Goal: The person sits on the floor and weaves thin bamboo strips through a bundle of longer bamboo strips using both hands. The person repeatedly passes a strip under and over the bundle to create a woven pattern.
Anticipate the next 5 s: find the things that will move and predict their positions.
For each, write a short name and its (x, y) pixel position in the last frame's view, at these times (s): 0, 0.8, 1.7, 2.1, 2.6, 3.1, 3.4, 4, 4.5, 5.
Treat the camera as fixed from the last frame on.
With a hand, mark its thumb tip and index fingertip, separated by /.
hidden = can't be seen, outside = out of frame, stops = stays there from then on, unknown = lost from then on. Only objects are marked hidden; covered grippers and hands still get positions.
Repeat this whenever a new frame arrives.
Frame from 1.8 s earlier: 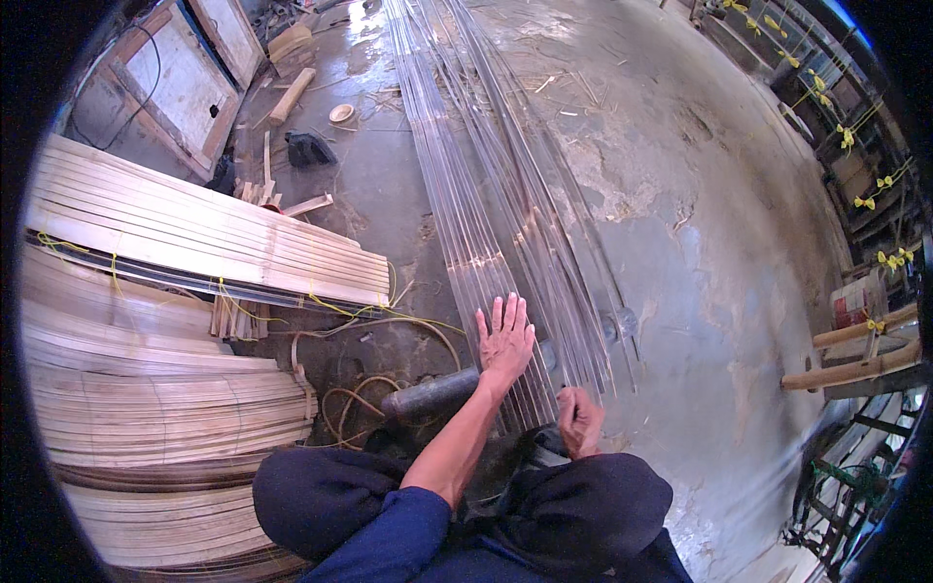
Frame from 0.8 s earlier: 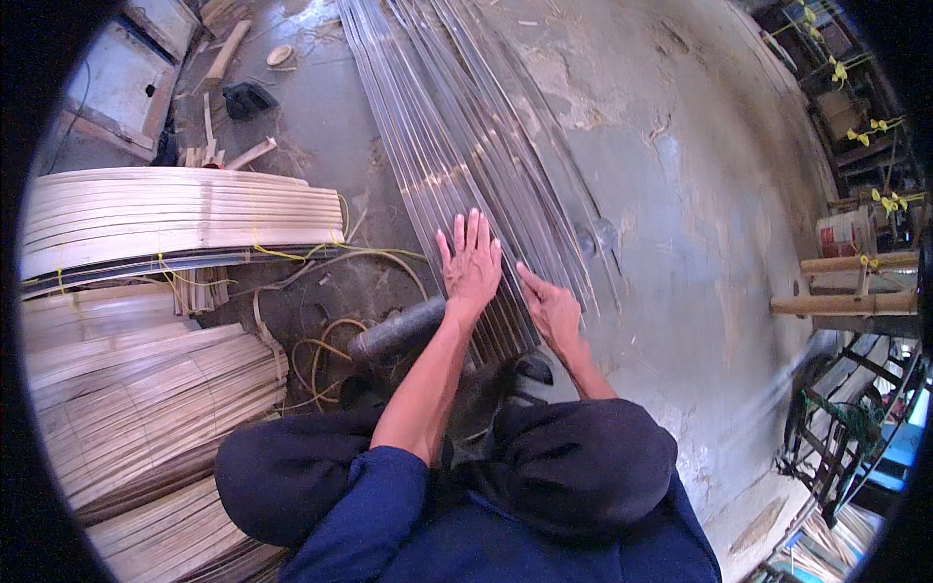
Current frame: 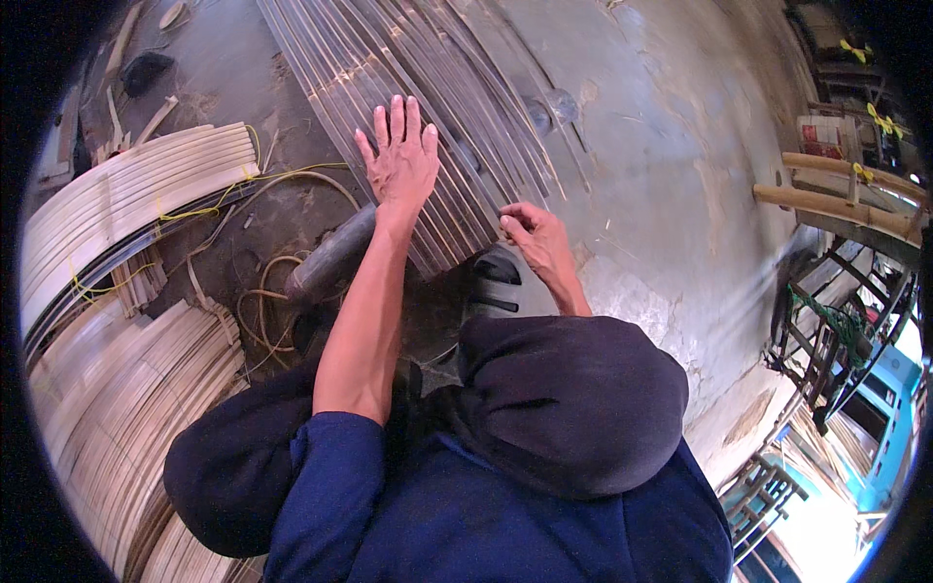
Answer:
thin dark bamboo strip: hidden hidden hidden hidden (522, 36) (522, 36) (522, 36) outside (374, 29) (359, 36)
right hand: (506, 221)/(505, 217) (529, 203)/(522, 205) (568, 184)/(559, 188) (568, 179)/(562, 181) (555, 153)/(563, 145) (523, 153)/(530, 151) (576, 138)/(581, 137) (583, 100)/(583, 106) (471, 170)/(466, 149) (470, 177)/(466, 143)

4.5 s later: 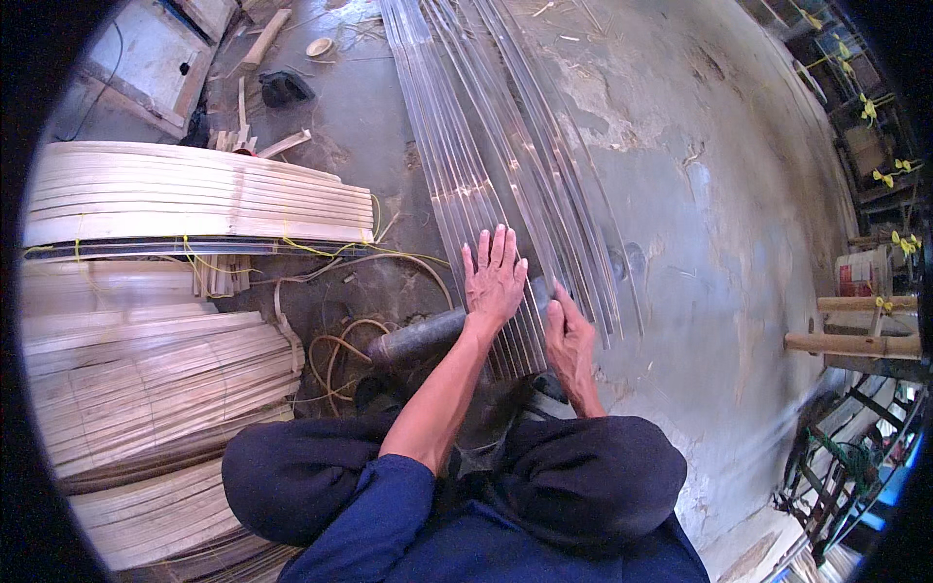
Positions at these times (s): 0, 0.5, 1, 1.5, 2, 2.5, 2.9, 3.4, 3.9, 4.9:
thin dark bamboo strip: (506, 168) (492, 168) (491, 170) (496, 188) (495, 188) (486, 188) (486, 187) (479, 178) hidden hidden
thin dark bamboo strip: hidden hidden hidden hidden hidden hidden hidden (518, 193) (490, 180) (502, 192)
right hand: (552, 307)/(552, 289) (549, 312)/(553, 284) (546, 309)/(546, 288) (557, 342)/(556, 333) (552, 346)/(550, 340) (548, 349)/(548, 347) (547, 348)/(551, 342) (576, 318)/(569, 320) (545, 328)/(546, 308) (571, 352)/(567, 350)

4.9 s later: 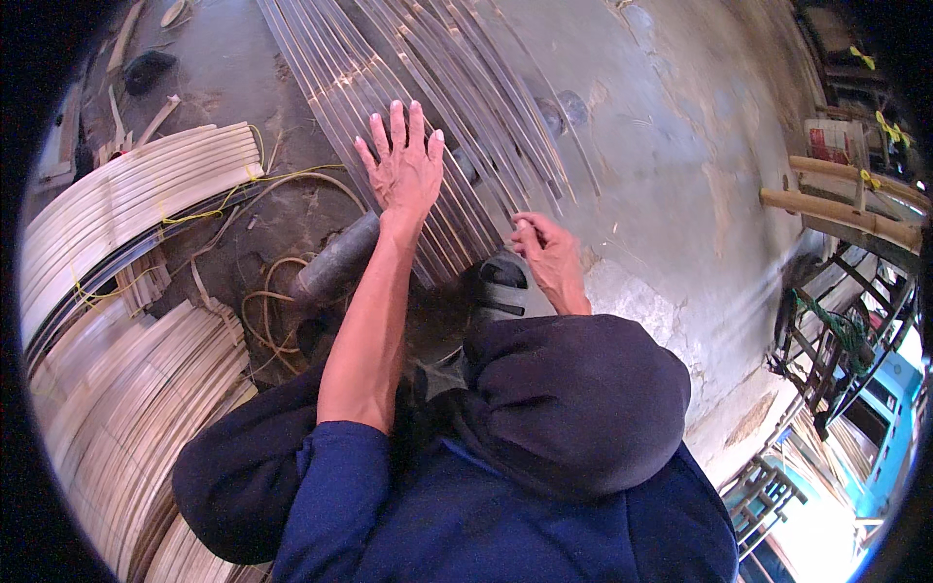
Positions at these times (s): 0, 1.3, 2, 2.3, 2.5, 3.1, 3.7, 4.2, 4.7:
row of long dark bamboo strips: (341, 67) (341, 67) (341, 67) (341, 67) (341, 67) (344, 47) (366, 72) (356, 83) (344, 73)
thin dark bamboo strip: hidden hidden outside outside (381, 6) (297, 66) (326, 91) (320, 102) (305, 82)
left hand: (436, 137)/(411, 105) (433, 138)/(407, 106) (443, 139)/(415, 109) (443, 137)/(414, 107) (421, 124)/(391, 103) (333, 125)/(345, 126) (348, 154)/(345, 142) (344, 159)/(342, 152) (423, 115)/(388, 85)
right hand: (518, 228)/(514, 226) (571, 219)/(571, 214) (577, 141)/(567, 142) (501, 115)/(502, 116) (459, 167)/(463, 161) (382, 219)/(380, 188) (459, 191)/(459, 176) (506, 213)/(501, 205) (528, 234)/(524, 237)

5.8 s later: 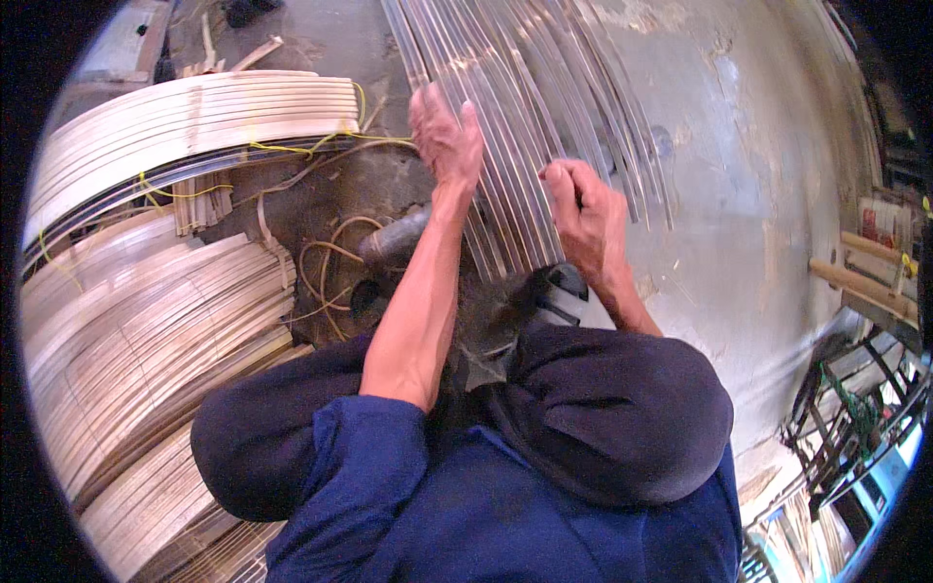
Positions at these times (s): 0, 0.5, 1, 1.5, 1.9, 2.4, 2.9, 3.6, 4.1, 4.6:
row of long dark bamboo strips: (461, 66) (449, 53) (444, 34) (449, 43) (455, 65) (462, 77) (457, 71) (458, 54) (449, 54) (450, 63)
thin dark bamboo strip: (510, 58) (460, 46) (458, 20) (441, 40) (435, 70) (436, 83) (442, 76) (425, 57) (416, 64) (422, 76)
left hand: (463, 110)/(427, 91) (461, 139)/(460, 136) (467, 138)/(466, 140) (468, 136)/(465, 139) (458, 131)/(458, 135) (452, 127)/(455, 131) (451, 130)/(454, 136) (457, 133)/(460, 136) (454, 135)/(455, 143) (450, 137)/(452, 138)
right hand: (547, 178)/(547, 176) (511, 206)/(514, 204) (527, 198)/(531, 191) (510, 203)/(511, 195) (492, 205)/(487, 184) (482, 211)/(482, 186) (494, 206)/(499, 176) (484, 210)/(481, 177) (478, 211)/(471, 181) (482, 211)/(478, 191)

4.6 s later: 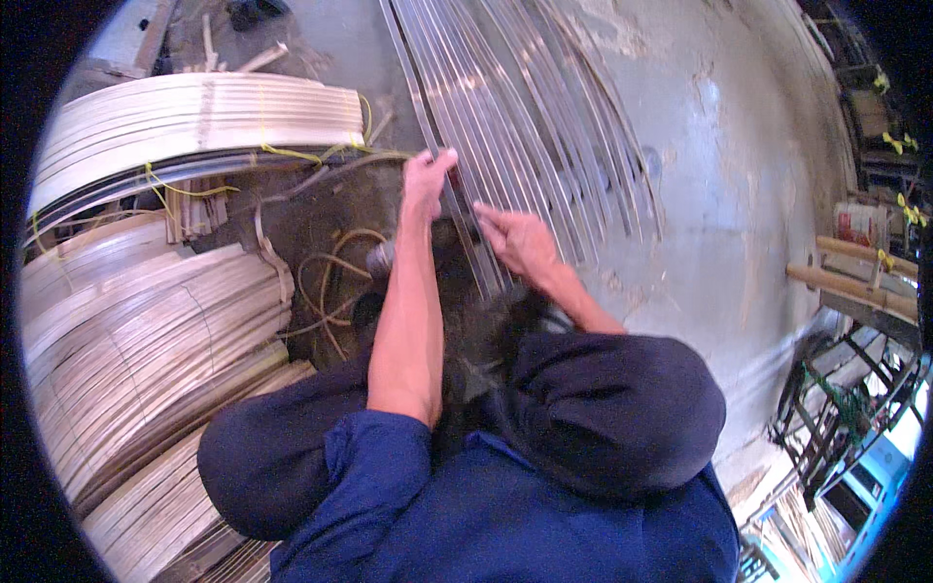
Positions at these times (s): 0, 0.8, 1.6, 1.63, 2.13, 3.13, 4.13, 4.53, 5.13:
left hand: (451, 152)/(452, 154) (435, 141)/(449, 141) (511, 138)/(488, 106) (519, 143)/(497, 108) (521, 157)/(511, 119) (520, 157)/(512, 120) unknown
right hand: (485, 224)/(480, 205) (524, 298)/(532, 315) (578, 284)/(567, 283) (583, 280)/(572, 279) (622, 238)/(609, 237) (629, 224)/(635, 218) (589, 252)/(581, 256) (598, 242)/(589, 245) (596, 239)/(588, 238)

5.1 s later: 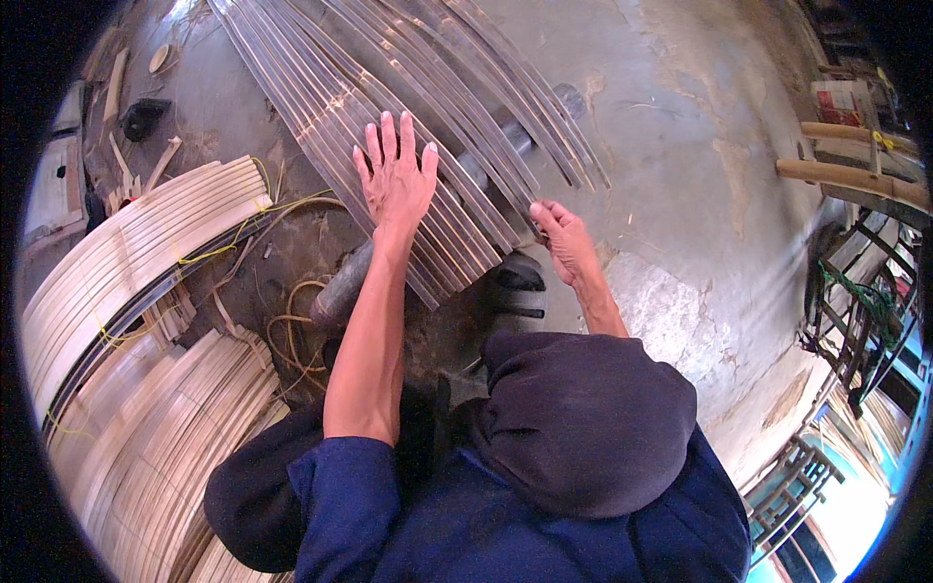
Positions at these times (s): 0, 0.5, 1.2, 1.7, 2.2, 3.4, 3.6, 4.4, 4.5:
thin dark bamboo strip: (408, 80) (368, 85) (369, 82) hidden hidden hidden hidden hidden hidden
thin dark bamboo strip: hidden hidden hidden (457, 27) (469, 26) (470, 37) stops
right hand: (538, 205)/(532, 205) (511, 246)/(515, 252) (539, 232)/(528, 235) (577, 190)/(565, 196) (591, 172)/(582, 173) (586, 195)/(583, 198) (587, 190)/(583, 191) (554, 215)/(569, 209) (540, 219)/(550, 217)

